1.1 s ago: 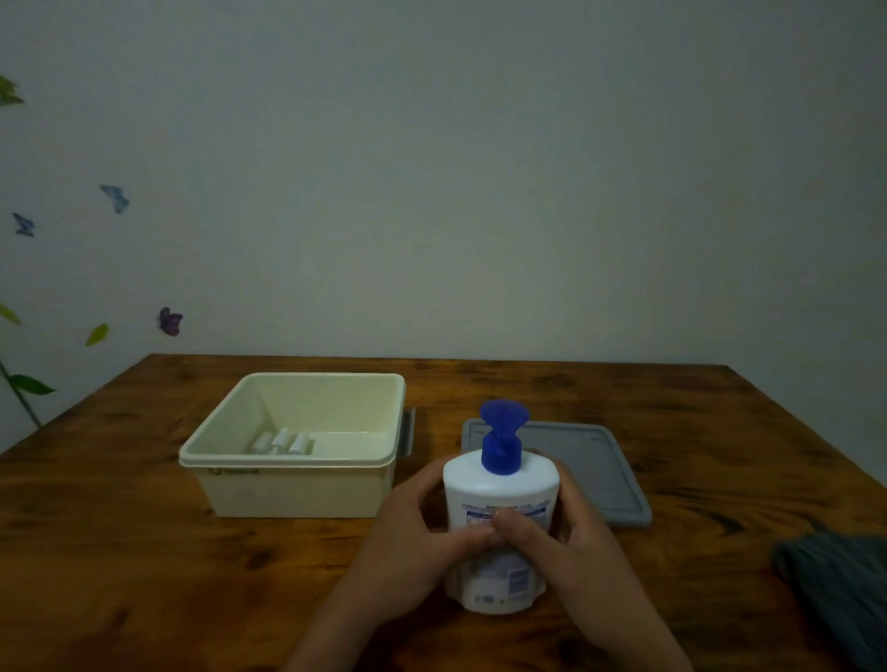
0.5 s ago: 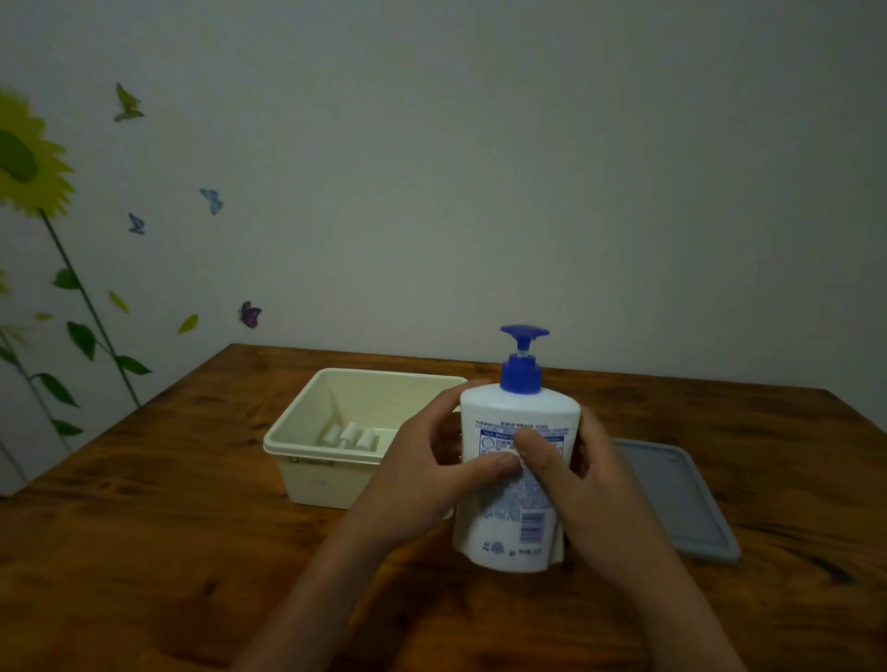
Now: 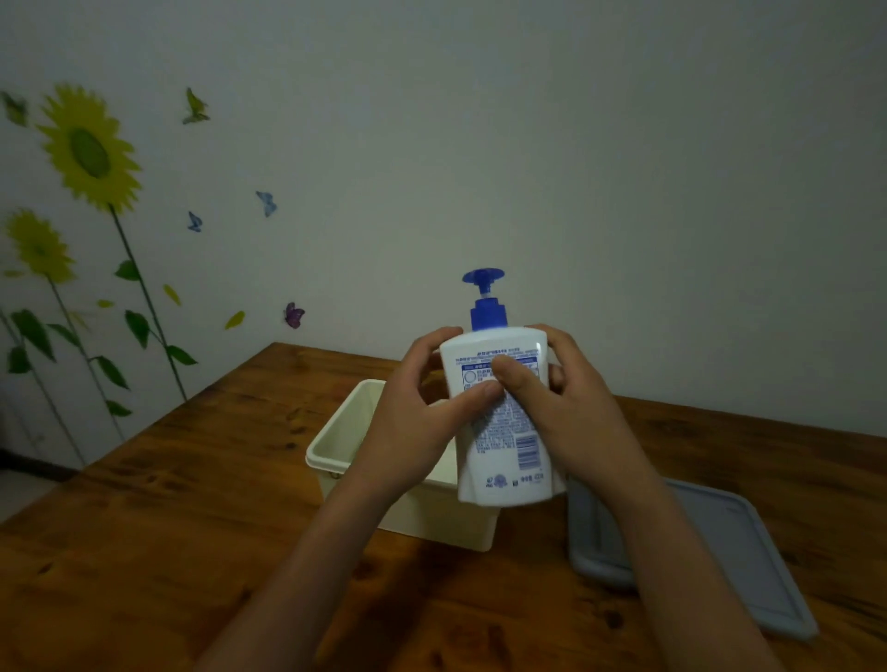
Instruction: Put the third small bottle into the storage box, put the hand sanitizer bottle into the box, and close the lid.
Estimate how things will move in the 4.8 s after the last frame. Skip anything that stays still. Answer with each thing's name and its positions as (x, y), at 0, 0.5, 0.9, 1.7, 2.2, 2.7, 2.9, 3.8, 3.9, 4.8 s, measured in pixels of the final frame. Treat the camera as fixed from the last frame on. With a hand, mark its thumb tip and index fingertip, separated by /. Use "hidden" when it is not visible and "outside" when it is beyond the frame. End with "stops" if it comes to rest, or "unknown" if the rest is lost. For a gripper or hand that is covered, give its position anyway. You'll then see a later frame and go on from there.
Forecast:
white hand sanitizer bottle with blue pump: (500, 403) (428, 389) (436, 437) (435, 454) (449, 452) (449, 452) (449, 452) (449, 452) (449, 452) hidden
gray plastic lid: (700, 551) (700, 551) (700, 551) (700, 551) (700, 551) (700, 551) (664, 533) (663, 515) (672, 514) (458, 406)
left hand: (490, 384)/(461, 329) (420, 365)/(401, 343) (428, 410)/(412, 412) (413, 430)/(389, 439) (485, 426)/(474, 392) (659, 534)/(641, 483) (674, 573)/(613, 482) (653, 561)/(638, 507) (660, 566)/(647, 513) (402, 456)/(404, 411)
right hand: (499, 357)/(514, 329) (418, 350)/(432, 332) (409, 406)/(416, 394) (396, 425)/(413, 425) (463, 394)/(459, 384) (730, 494)/(724, 485) (764, 527)/(783, 512) (687, 559)/(722, 525) (693, 560)/(729, 525) (430, 449)/(495, 418)

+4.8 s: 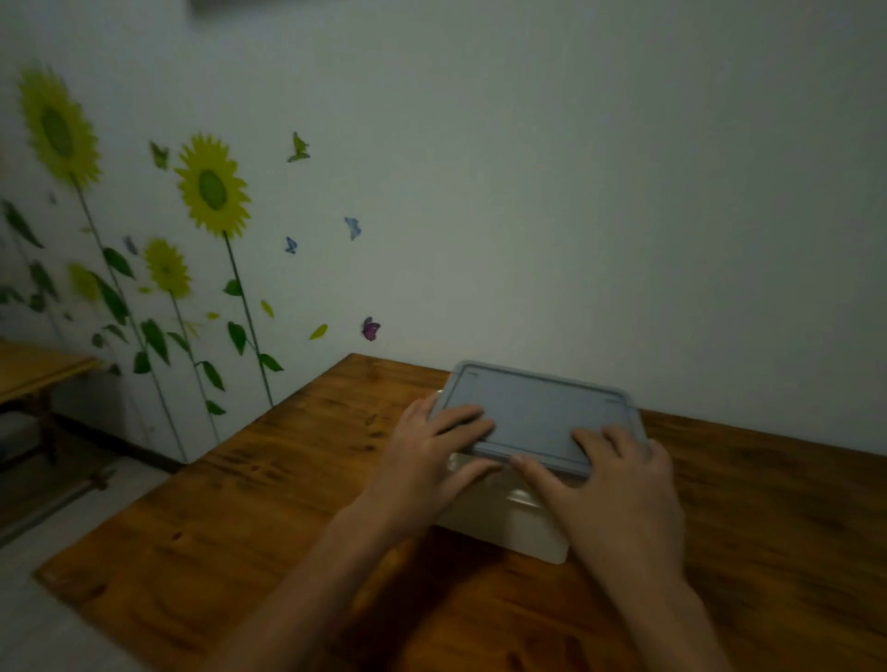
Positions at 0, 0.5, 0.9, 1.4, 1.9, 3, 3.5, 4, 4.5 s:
gray plastic lid: (535, 418) (496, 433) (497, 439) (499, 450) (499, 450) (500, 444) (570, 481) (636, 531) (634, 532)
cream plastic storage box: (503, 503) (503, 503) (503, 503) (503, 503) (503, 503) (492, 501) (564, 555) (638, 632) (636, 634)
left hand: (485, 460)/(485, 419) (441, 468)/(448, 427) (442, 475)/(447, 435) (494, 400)/(484, 380) (474, 390)/(464, 363) (422, 431)/(432, 435) (480, 468)/(490, 469) (537, 513)/(529, 504) (535, 515)/(499, 473)
right hand: (516, 454)/(575, 431) (465, 461)/(525, 438) (475, 477)/(524, 449) (515, 395)/(537, 384) (523, 409)/(541, 388) (578, 457)/(586, 440) (665, 498)/(662, 478) (773, 567)/(749, 545) (776, 581)/(805, 552)

